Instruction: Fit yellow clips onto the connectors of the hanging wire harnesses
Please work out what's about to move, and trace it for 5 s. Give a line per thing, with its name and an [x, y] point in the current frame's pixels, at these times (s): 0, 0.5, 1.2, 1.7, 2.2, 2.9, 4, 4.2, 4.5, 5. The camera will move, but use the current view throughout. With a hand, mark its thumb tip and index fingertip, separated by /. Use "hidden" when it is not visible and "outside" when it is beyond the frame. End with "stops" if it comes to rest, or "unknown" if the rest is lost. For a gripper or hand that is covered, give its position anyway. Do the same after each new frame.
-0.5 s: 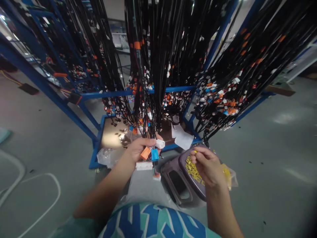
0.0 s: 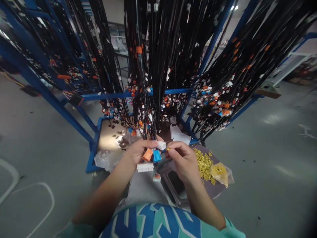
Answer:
black wire harness with red and wide white connectors: [152, 143] [151, 144] [154, 143] [153, 143] [153, 143] [147, 143] [148, 130] [149, 129] [148, 130] [150, 132]
left hand: [160, 145]/[161, 143] [159, 146]/[162, 143] [163, 146]/[164, 144] [148, 141]/[167, 132] unknown
right hand: [169, 150]/[168, 149] [163, 149]/[164, 149] [163, 147]/[167, 147] [170, 144]/[172, 144] [166, 145]/[164, 140] [152, 152]/[148, 147] [144, 113]/[145, 108] [145, 113]/[146, 107] [145, 114]/[146, 106] [149, 115]/[149, 107]

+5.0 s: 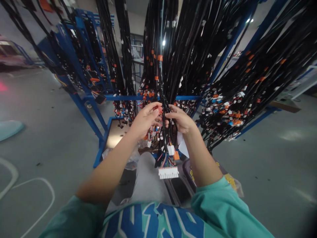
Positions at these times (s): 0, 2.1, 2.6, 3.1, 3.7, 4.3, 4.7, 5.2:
black wire harness with red and wide white connectors: [164, 131] [173, 125] [173, 126] [171, 127] [168, 129] stops
small yellow clip: hidden hidden hidden hidden [188, 119] [172, 115] hidden hidden
left hand: [161, 110]/[162, 106] [177, 114]/[175, 107] [177, 114]/[176, 107] unknown

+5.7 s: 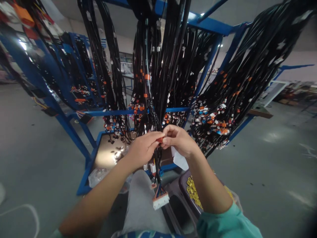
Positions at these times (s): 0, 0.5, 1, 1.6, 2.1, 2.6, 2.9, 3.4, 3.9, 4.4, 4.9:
black wire harness with red and wide white connectors: [157, 152] [158, 153] [161, 149] [158, 148] [161, 147] [169, 149] [159, 151] [154, 149] hidden hidden hidden
black wire harness with blue and orange connectors: hidden hidden hidden [140, 147] [137, 149] [123, 172] [118, 188] [123, 190] [124, 177] [118, 174] [127, 168]
left hand: [156, 140]/[166, 137] [156, 139]/[164, 133] [155, 141]/[166, 130] [144, 124]/[142, 123] [147, 139]/[148, 134] [136, 160]/[137, 162] [121, 181]/[143, 165] [131, 185]/[142, 168] [105, 171]/[124, 165] [123, 188]/[123, 158] [124, 171]/[128, 153]
right hand: [160, 141]/[164, 136] [168, 134]/[167, 131] [164, 120]/[151, 134] [156, 134]/[153, 131] [160, 134]/[153, 132] [155, 130]/[153, 131] [149, 135]/[146, 130] [147, 141]/[142, 127] [125, 153]/[130, 153] [122, 148]/[127, 149] [125, 146]/[129, 149]

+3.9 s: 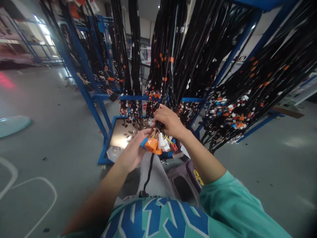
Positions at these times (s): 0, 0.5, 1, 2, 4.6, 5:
black wire harness with blue and orange connectors: [158, 136] [155, 131] [161, 129] [163, 126] [175, 131] [174, 131]
left hand: [143, 130]/[153, 131] [158, 142]/[155, 123] [159, 129]/[161, 119] [161, 137]/[162, 120] [175, 133]/[171, 128] [175, 136]/[174, 130]
right hand: [151, 124]/[154, 125] [150, 119]/[153, 122] [151, 119]/[153, 122] [153, 120]/[155, 123] [211, 181]/[213, 184] [203, 162]/[203, 164]

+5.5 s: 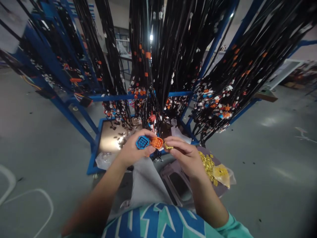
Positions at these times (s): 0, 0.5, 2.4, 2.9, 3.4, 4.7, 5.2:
black wire harness with blue and orange connectors: [151, 142] [149, 144] hidden hidden [156, 136] [153, 141] [150, 138]
yellow grid clip: hidden hidden hidden hidden [203, 140] [165, 138] [160, 138]
right hand: [170, 151]/[167, 145] [164, 152]/[165, 143] [208, 149]/[211, 150] [206, 150]/[208, 151] [205, 137]/[201, 139] [167, 145]/[163, 140] [166, 142]/[157, 134]

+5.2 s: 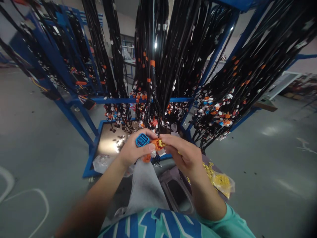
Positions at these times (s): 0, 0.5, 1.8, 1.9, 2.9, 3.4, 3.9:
black wire harness with blue and orange connectors: [151, 143] [151, 144] [152, 150] [152, 150] [153, 145] [151, 145] [154, 143]
yellow grid clip: hidden hidden [174, 154] [174, 154] [173, 150] [172, 148] [179, 154]
yellow grid clip: [161, 143] [159, 145] [159, 154] [159, 154] [161, 145] [159, 146] [160, 141]
left hand: [156, 145]/[155, 139] [156, 146]/[154, 140] [158, 155]/[155, 145] [158, 155]/[155, 146] [161, 148]/[155, 141] [159, 149]/[153, 141] [152, 152]/[153, 134]
right hand: [167, 148]/[158, 139] [168, 150]/[158, 142] [160, 152]/[158, 148] [160, 152]/[157, 148] [170, 143]/[161, 143] [171, 152]/[165, 138] [180, 156]/[172, 148]

